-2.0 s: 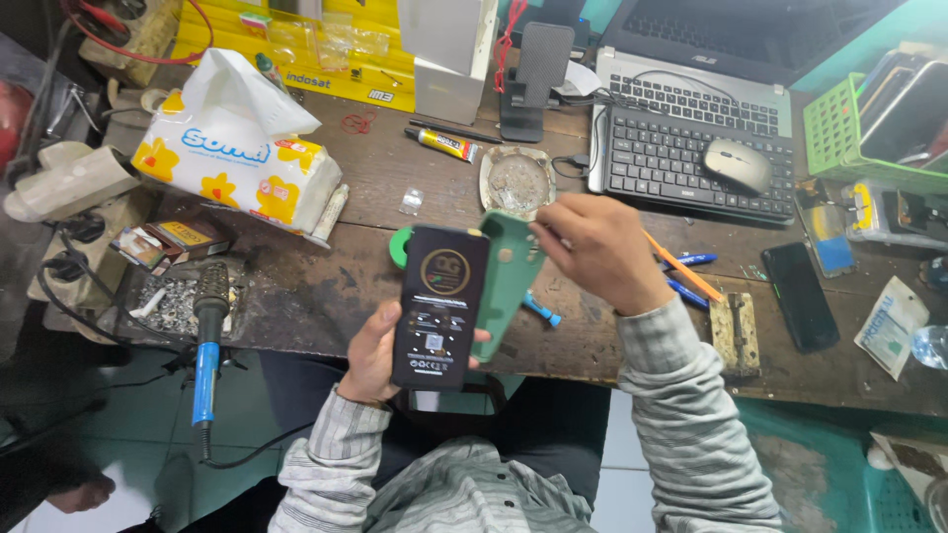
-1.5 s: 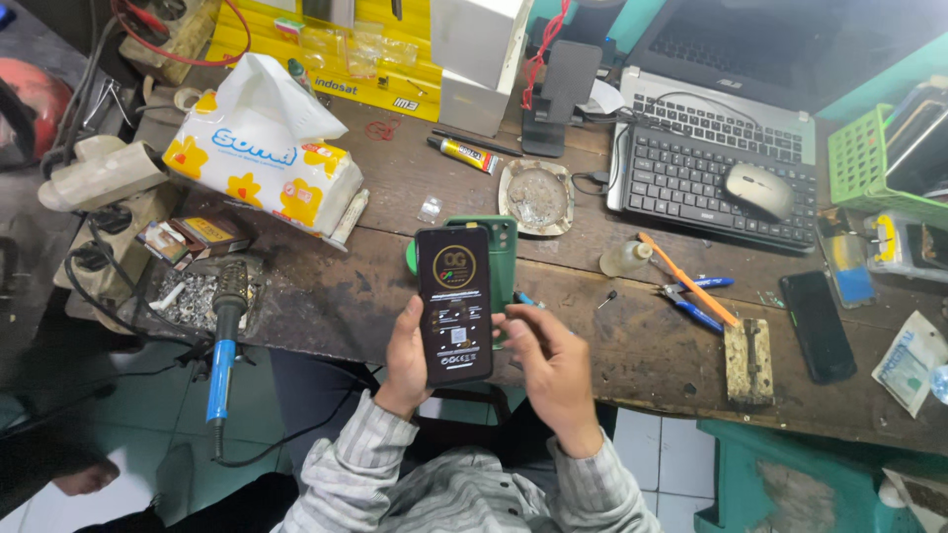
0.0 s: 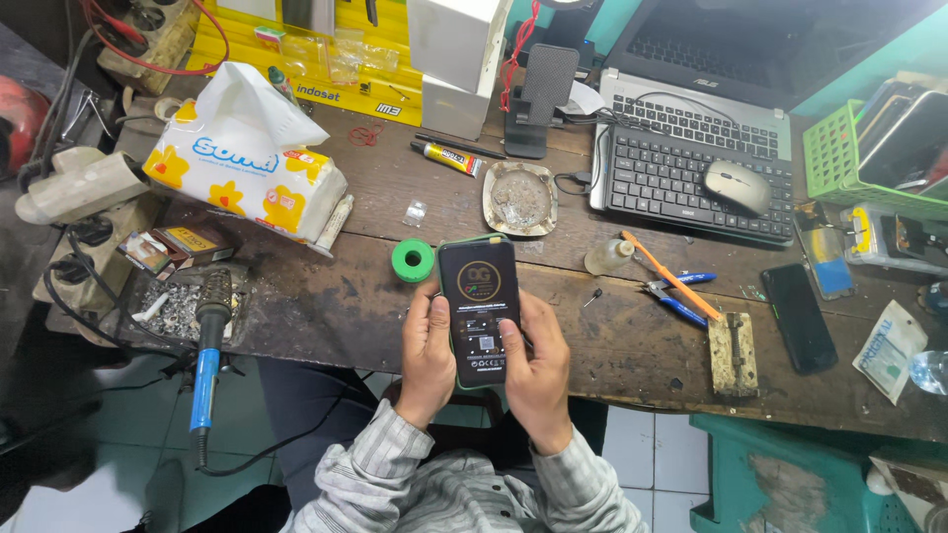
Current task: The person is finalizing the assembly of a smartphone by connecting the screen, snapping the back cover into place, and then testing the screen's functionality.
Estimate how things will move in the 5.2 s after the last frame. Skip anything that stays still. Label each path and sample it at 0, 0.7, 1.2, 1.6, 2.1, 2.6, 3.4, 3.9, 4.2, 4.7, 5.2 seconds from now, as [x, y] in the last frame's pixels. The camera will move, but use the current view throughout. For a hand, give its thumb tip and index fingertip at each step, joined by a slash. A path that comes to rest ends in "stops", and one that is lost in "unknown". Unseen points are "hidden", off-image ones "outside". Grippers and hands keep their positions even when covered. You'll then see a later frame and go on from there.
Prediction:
black smartphone with printed screen protector: [481, 314] [496, 348] [498, 348] [492, 351] [446, 300] [454, 304] [469, 340] [371, 310] [442, 334] [595, 364] [548, 315]
green phone case: [476, 312] [493, 350] [493, 351] [491, 352] [446, 300] [454, 304] [469, 340] [371, 310] [442, 334] [595, 364] [548, 315]
small blue screwdriver: [525, 309] [525, 309] [525, 309] [525, 309] [525, 309] [525, 309] [570, 315] [487, 324] stops
left hand: [435, 304]/[456, 284] [462, 331]/[477, 316] [476, 334]/[490, 324] [474, 328]/[490, 315] [405, 295]/[415, 281] [410, 310]/[416, 296] [437, 321]/[445, 312] [324, 305]/[336, 296] [400, 321]/[408, 312] [536, 324]/[542, 305] [484, 296]/[485, 292]
right hand: [509, 328]/[510, 296] [537, 282]/[521, 286] [523, 278]/[504, 273] [489, 274]/[483, 272] [501, 361]/[490, 346] [466, 387]/[486, 340] [570, 333]/[577, 330] [466, 334]/[478, 348] [505, 339]/[492, 339] [651, 367]/[610, 338] [550, 304]/[555, 302]

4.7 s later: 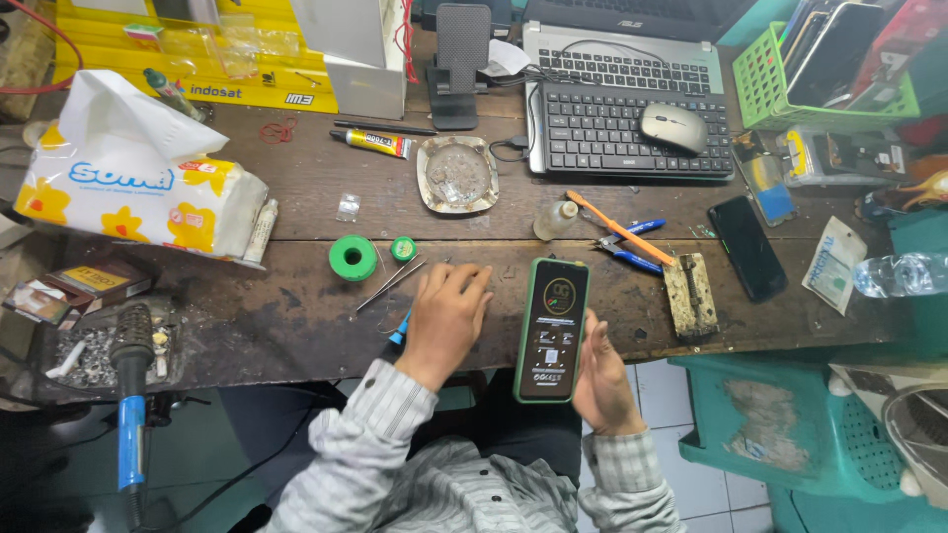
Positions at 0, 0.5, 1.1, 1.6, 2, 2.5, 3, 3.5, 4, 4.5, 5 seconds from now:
black smartphone with printed screen protector: [552, 332] [492, 294] [485, 287] [479, 280] [466, 291] stops
green phone case: [552, 332] [492, 294] [485, 287] [479, 280] [466, 291] stops
small translucent bottle: [554, 221] [554, 221] [554, 221] [554, 221] [554, 221] [549, 224] [337, 258] [285, 234] [257, 221] stops
orange toothbrush: [619, 228] [619, 228] [619, 228] [619, 228] [619, 228] [619, 228] [619, 228] [619, 228] [618, 224] [658, 206] [564, 271]
blue-handled cutting pliers: [624, 243] [624, 243] [624, 243] [624, 243] [624, 243] [624, 243] [624, 243] [624, 243] [627, 244] [649, 225] [528, 299]
left hand: [490, 301]/[492, 281] [433, 281]/[433, 277] [398, 323]/[377, 321] [399, 329]/[386, 349] [401, 332]/[380, 356] [399, 331]/[386, 322] [369, 279]/[325, 248] [310, 260]/[270, 231] [283, 278]/[247, 246] [262, 286]/[243, 263] [414, 352]/[401, 312]
right hand: [606, 326]/[565, 302] [499, 279]/[505, 275] [454, 333]/[526, 275] [450, 323]/[507, 267] [567, 277]/[579, 266] [540, 242]/[562, 209] [496, 309]/[507, 269] [615, 318]/[616, 304] [633, 273]/[646, 242] [651, 244]/[656, 238] [545, 323]/[539, 317]

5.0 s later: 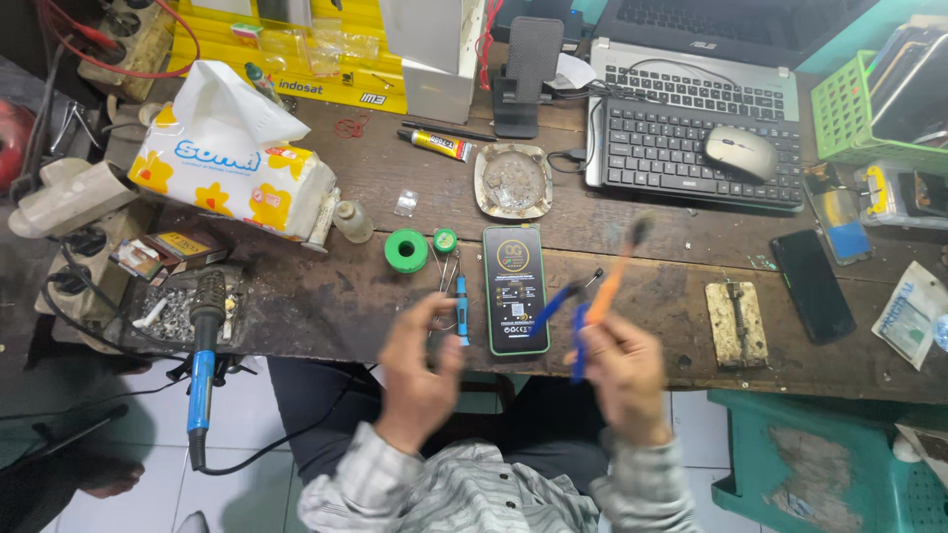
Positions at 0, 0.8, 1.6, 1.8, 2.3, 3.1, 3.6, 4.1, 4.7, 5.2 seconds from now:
small blue screwdriver: [462, 306] [462, 306] [462, 306] [462, 306] [462, 306] [462, 306] [453, 280] stops
small translucent bottle: [353, 221] [353, 221] [353, 221] [353, 221] [353, 221] [353, 221] [353, 221] [353, 221] [361, 169] [366, 197]
orange toothbrush: [610, 284] [360, 278] [381, 262] [380, 255] [403, 227] [405, 265] stops
blue-handled cutting pliers: [570, 309] [354, 298] [377, 283] [378, 279] [382, 286] [387, 297] [410, 288] [377, 284] stops
green solder wire spool: [406, 250] [406, 250] [402, 244] [424, 182] stops
left hand: [455, 344]/[447, 306] [369, 316]/[357, 295] [385, 306]/[374, 285] [386, 297]/[375, 284] [411, 265]/[399, 254] [380, 283]/[381, 288] [406, 271]/[412, 273] [379, 267]/[374, 264] [384, 199]/[341, 177] [383, 217]/[352, 189]
right hand: [585, 335]/[579, 329] [463, 410]/[452, 384] [414, 275]/[396, 239] [427, 213]/[423, 164] [462, 246]/[457, 225] [551, 327]/[540, 318] [442, 331]/[458, 305] [479, 386]/[487, 359] [622, 345]/[615, 344] [617, 346]/[611, 345]

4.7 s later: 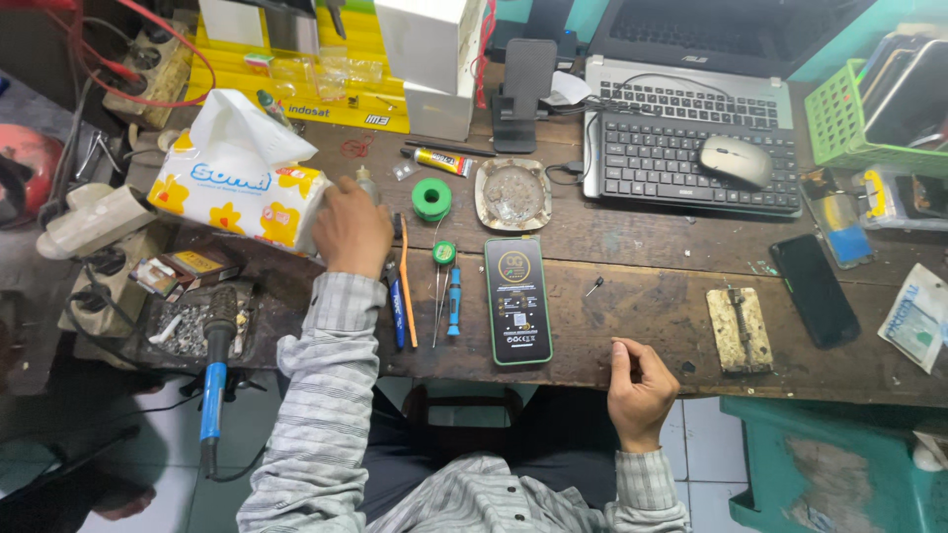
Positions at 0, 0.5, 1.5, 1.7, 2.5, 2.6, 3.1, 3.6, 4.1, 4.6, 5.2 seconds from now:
black smartphone with printed screen protector: [517, 301] [517, 301] [517, 301] [517, 301] [517, 301] [517, 301] [517, 301] [522, 299] [539, 242] [556, 270] [572, 279]
green phone case: [517, 301] [517, 301] [517, 301] [517, 301] [517, 301] [517, 301] [517, 301] [520, 299] [539, 242] [556, 270] [572, 279]
small translucent bottle: [364, 188] [367, 214] [372, 222] stops
left hand: [388, 215]/[346, 196] [387, 233]/[357, 207] [385, 338]/[386, 342] [385, 342]/[387, 349] stops
right hand: [624, 352]/[617, 351] [619, 353]/[613, 352] [618, 351]/[613, 352] [621, 333]/[618, 329] [601, 268]/[608, 279] [600, 269]/[606, 279] [606, 267]/[611, 267] [509, 354]/[565, 295] [590, 297]/[513, 262] [613, 327]/[514, 290] [628, 331]/[533, 307]

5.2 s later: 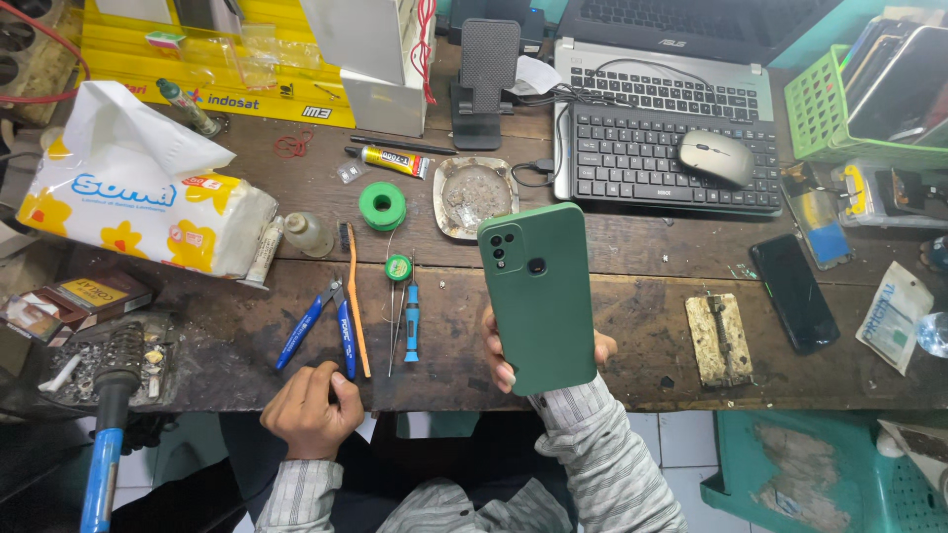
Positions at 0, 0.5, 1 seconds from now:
black smartphone with printed screen protector: [539, 299] [544, 297] [514, 245]
green phone case: [539, 299] [544, 297] [509, 245]
right hand: [602, 361]/[495, 334] [593, 366]/[492, 319] [483, 328]/[521, 239]

